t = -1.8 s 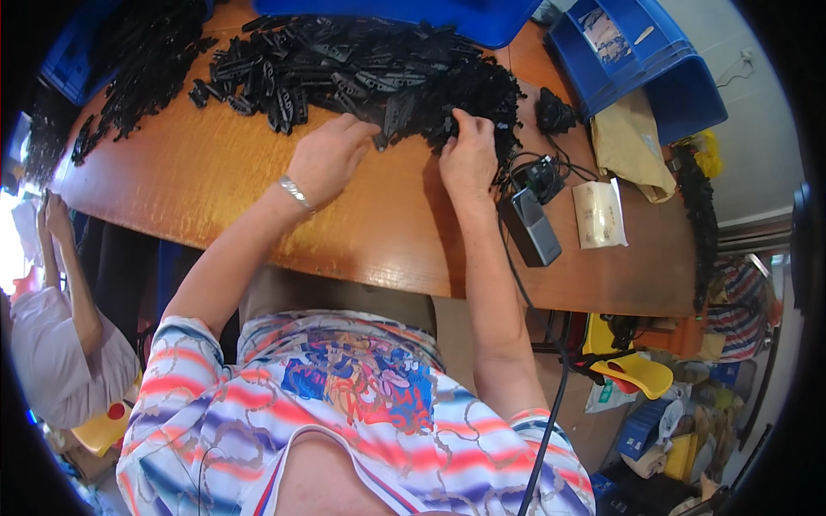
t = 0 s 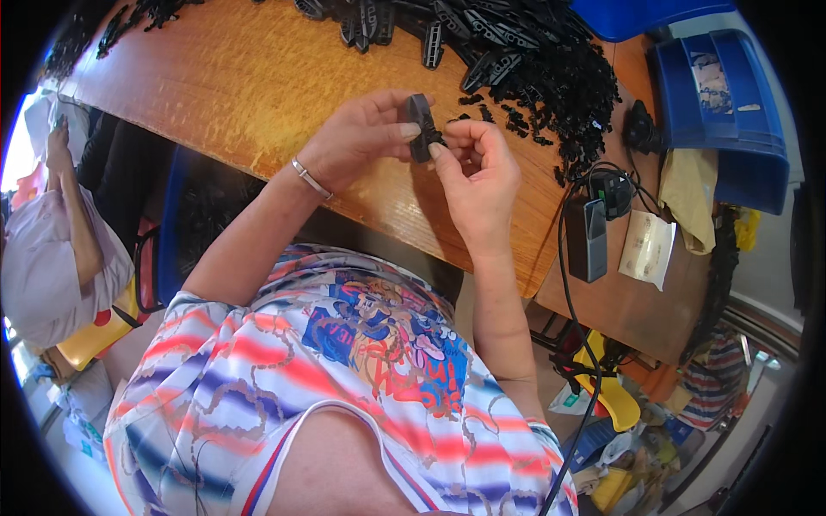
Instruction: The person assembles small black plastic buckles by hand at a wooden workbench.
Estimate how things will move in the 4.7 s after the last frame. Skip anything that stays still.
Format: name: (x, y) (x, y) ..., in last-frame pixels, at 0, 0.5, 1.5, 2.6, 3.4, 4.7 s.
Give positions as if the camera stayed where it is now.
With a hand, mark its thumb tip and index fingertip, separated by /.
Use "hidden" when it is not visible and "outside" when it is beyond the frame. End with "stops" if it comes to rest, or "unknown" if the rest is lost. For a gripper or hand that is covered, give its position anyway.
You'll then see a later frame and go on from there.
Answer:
black oblong plastic buckle: (419, 126) (420, 130) (406, 131) hidden hidden (330, 133)
black oblong plastic buckle: hidden hidden hidden (435, 35) (453, 79) (364, 163)
small black plastic insert: hidden hidden hidden (450, 127) (459, 90) hidden
left hand: (414, 128)/(427, 102) (416, 137)/(426, 108) (413, 149)/(419, 115) (442, 53)/(421, 25) (443, 100)/(454, 64) (355, 35)/(349, 17)
right hand: (433, 150)/(445, 138) (433, 157)/(450, 151) (406, 160)/(424, 152) (463, 128)/(469, 118) (458, 108)/(471, 104) (438, 136)/(442, 132)

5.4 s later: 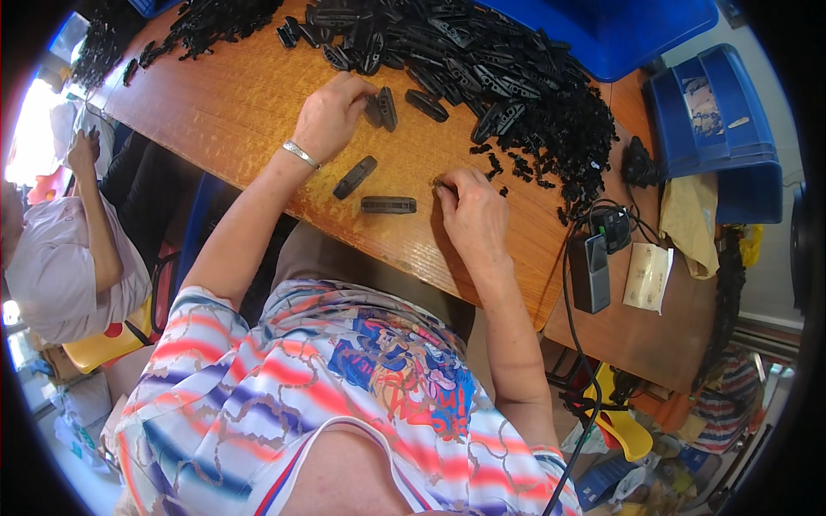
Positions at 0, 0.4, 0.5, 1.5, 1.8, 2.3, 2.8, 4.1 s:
black oblong plastic buckle: (372, 111) (377, 115) (381, 108) (421, 142) (407, 157) (406, 168) (396, 172) hidden
black oblong plastic buckle: (387, 108) (400, 101) (400, 101) (400, 101) (400, 101) (400, 101) (400, 101) (426, 130)
small black plastic insert: (439, 183) (428, 177) (425, 172) (427, 150) (417, 155) hidden hidden hidden
left hand: (364, 104)/(371, 94) (360, 122)/(359, 110) (365, 126)/(357, 115) (401, 136)/(421, 129) (400, 133)/(420, 138) (406, 170)/(415, 161) (375, 173)/(387, 149) (427, 149)/(436, 127)
right hand: (443, 188)/(447, 185) (430, 189)/(442, 186) (427, 184)/(439, 182) (434, 166)/(439, 160) (429, 172)/(431, 166) (427, 183)/(431, 180) (390, 197)/(408, 184) (450, 153)/(457, 149)

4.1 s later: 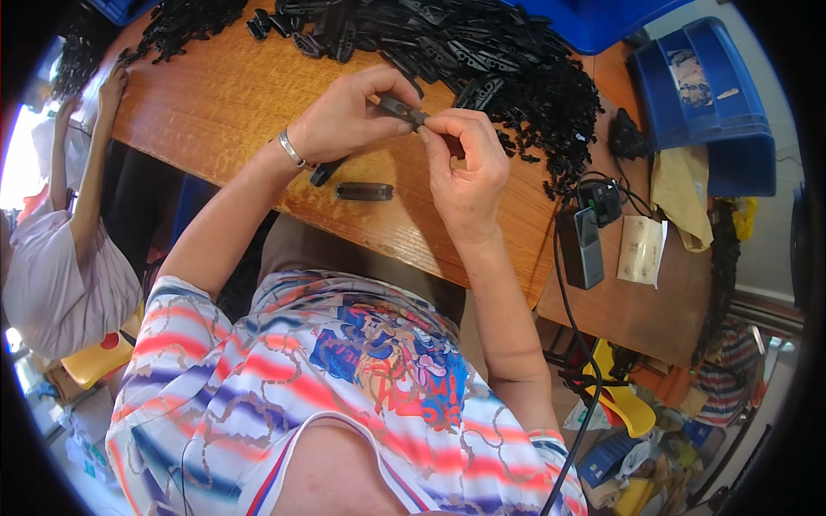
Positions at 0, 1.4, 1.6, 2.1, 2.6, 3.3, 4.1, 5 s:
black oblong plastic buckle: (400, 110) (336, 145) (329, 144) (311, 142) (291, 140) stops
black oblong plastic buckle: (403, 84) (403, 84) (403, 84) (407, 98) (421, 127) (422, 128) (400, 151) (382, 166)
small black plastic insert: hidden (460, 177) (455, 179) (431, 158) (434, 132) (437, 129) (414, 150) hidden
left hand: (403, 128)/(411, 106) (337, 157)/(356, 145) (382, 109)/(392, 94) (395, 107)/(400, 86) (418, 133)/(424, 124) (410, 118)/(428, 108) (404, 122)/(419, 137) (364, 143)/(372, 134)
right hand: (426, 131)/(433, 126) (467, 182)/(463, 169) (466, 181)/(460, 173) (434, 170)/(442, 160) (435, 144)/(443, 138) (442, 143)/(448, 139) (429, 159)/(432, 156) (474, 159)/(469, 153)

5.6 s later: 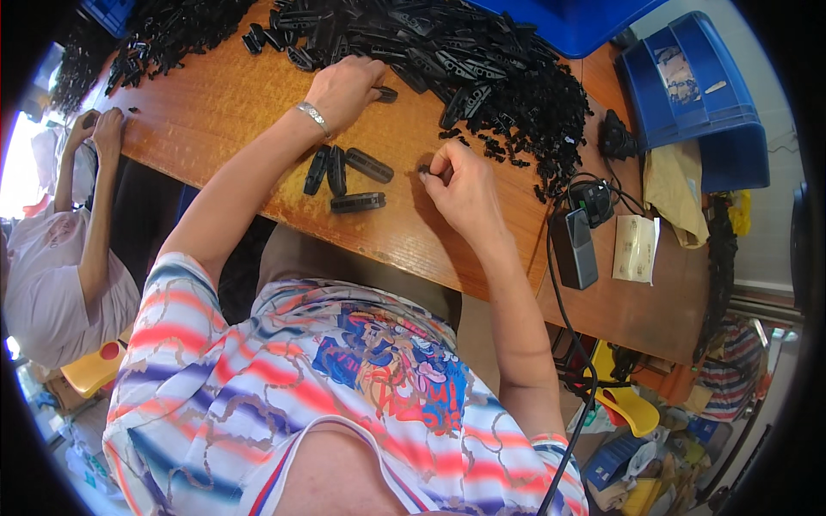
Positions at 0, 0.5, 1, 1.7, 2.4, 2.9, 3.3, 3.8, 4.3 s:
black oblong plastic buckle: (383, 94) (421, 134) (403, 126) (396, 143) (410, 139) (408, 131) (405, 133) (356, 131) (297, 87)
small black plastic insert: (425, 169) (436, 139) (417, 135) hidden hidden hidden hidden hidden hidden
left hand: (376, 90)/(379, 79) (414, 135)/(421, 122) (389, 121)/(405, 111) (394, 121)/(410, 125) (399, 142)/(418, 120) (405, 152)/(413, 119) (406, 156)/(416, 123) (366, 146)/(367, 124) (395, 87)/(404, 69)
right hand: (430, 177)/(439, 171) (422, 144)/(440, 144) (427, 148)/(432, 142) (417, 158)/(418, 151) (426, 149)/(431, 143) (419, 148)/(425, 142) (403, 157)/(419, 153) (426, 182)/(441, 176) (464, 189)/(464, 181)

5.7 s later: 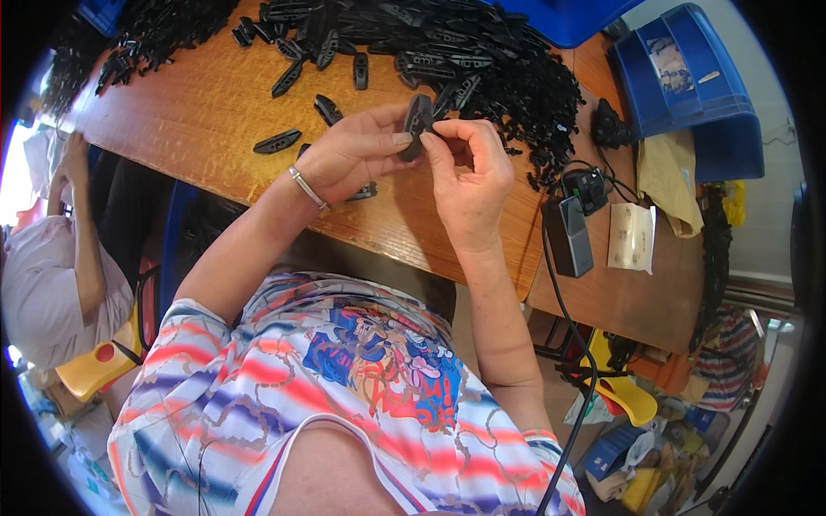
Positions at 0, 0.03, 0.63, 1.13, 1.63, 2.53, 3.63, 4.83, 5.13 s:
black oblong plastic buckle: (416, 126) (416, 127) (410, 126) (404, 126) (353, 131) (274, 168) stops
black oblong plastic buckle: (329, 111) (329, 111) (329, 111) (329, 111) (329, 111) (344, 105) (379, 108) (374, 155) (374, 157)
small black plastic insert: hidden hidden hidden hidden hidden (428, 142) (398, 120) hidden hidden
left hand: (403, 128)/(425, 112) (406, 132)/(428, 115) (407, 138)/(423, 112) (414, 148)/(423, 121) (357, 147)/(361, 144) (335, 106)/(345, 92) (372, 101)/(393, 96) (380, 138)/(389, 148) (367, 170)/(381, 150)
right hand: (427, 140)/(439, 134) (427, 140)/(439, 133) (422, 140)/(433, 137) (404, 154)/(421, 149) (379, 177)/(395, 177) (432, 149)/(436, 143) (401, 137)/(409, 129) (394, 165)/(399, 159) (373, 176)/(387, 162)

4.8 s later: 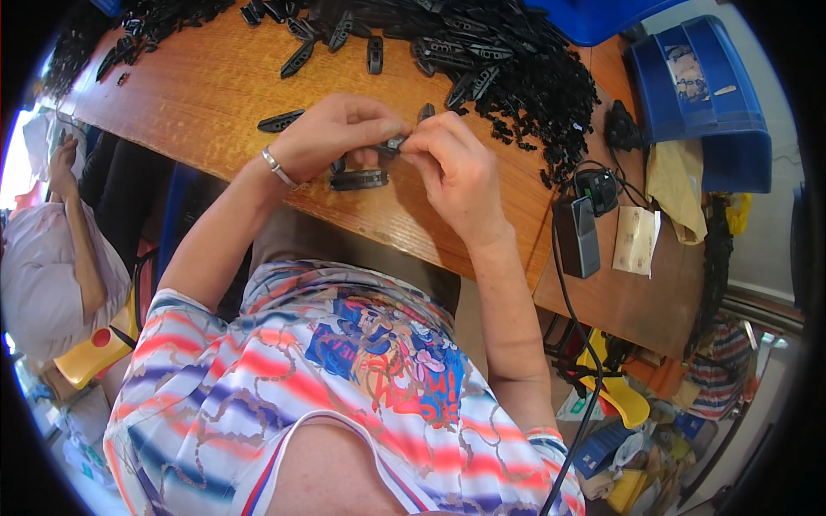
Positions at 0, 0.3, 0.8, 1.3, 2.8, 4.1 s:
black oblong plastic buckle: (390, 143) (388, 146) (254, 194) hidden hidden hidden
black oblong plastic buckle: (426, 115) (426, 115) (426, 115) (433, 138) (433, 111) hidden
left hand: (395, 125)/(402, 136) (378, 158)/(394, 137) (249, 204)/(253, 191) (422, 135)/(438, 128) (426, 125)/(434, 99) (195, 214)/(192, 201)
right hand: (408, 154)/(414, 149) (384, 164)/(399, 150) (410, 174)/(414, 163) (460, 120)/(457, 113) (428, 135)/(440, 131) (497, 144)/(501, 140)

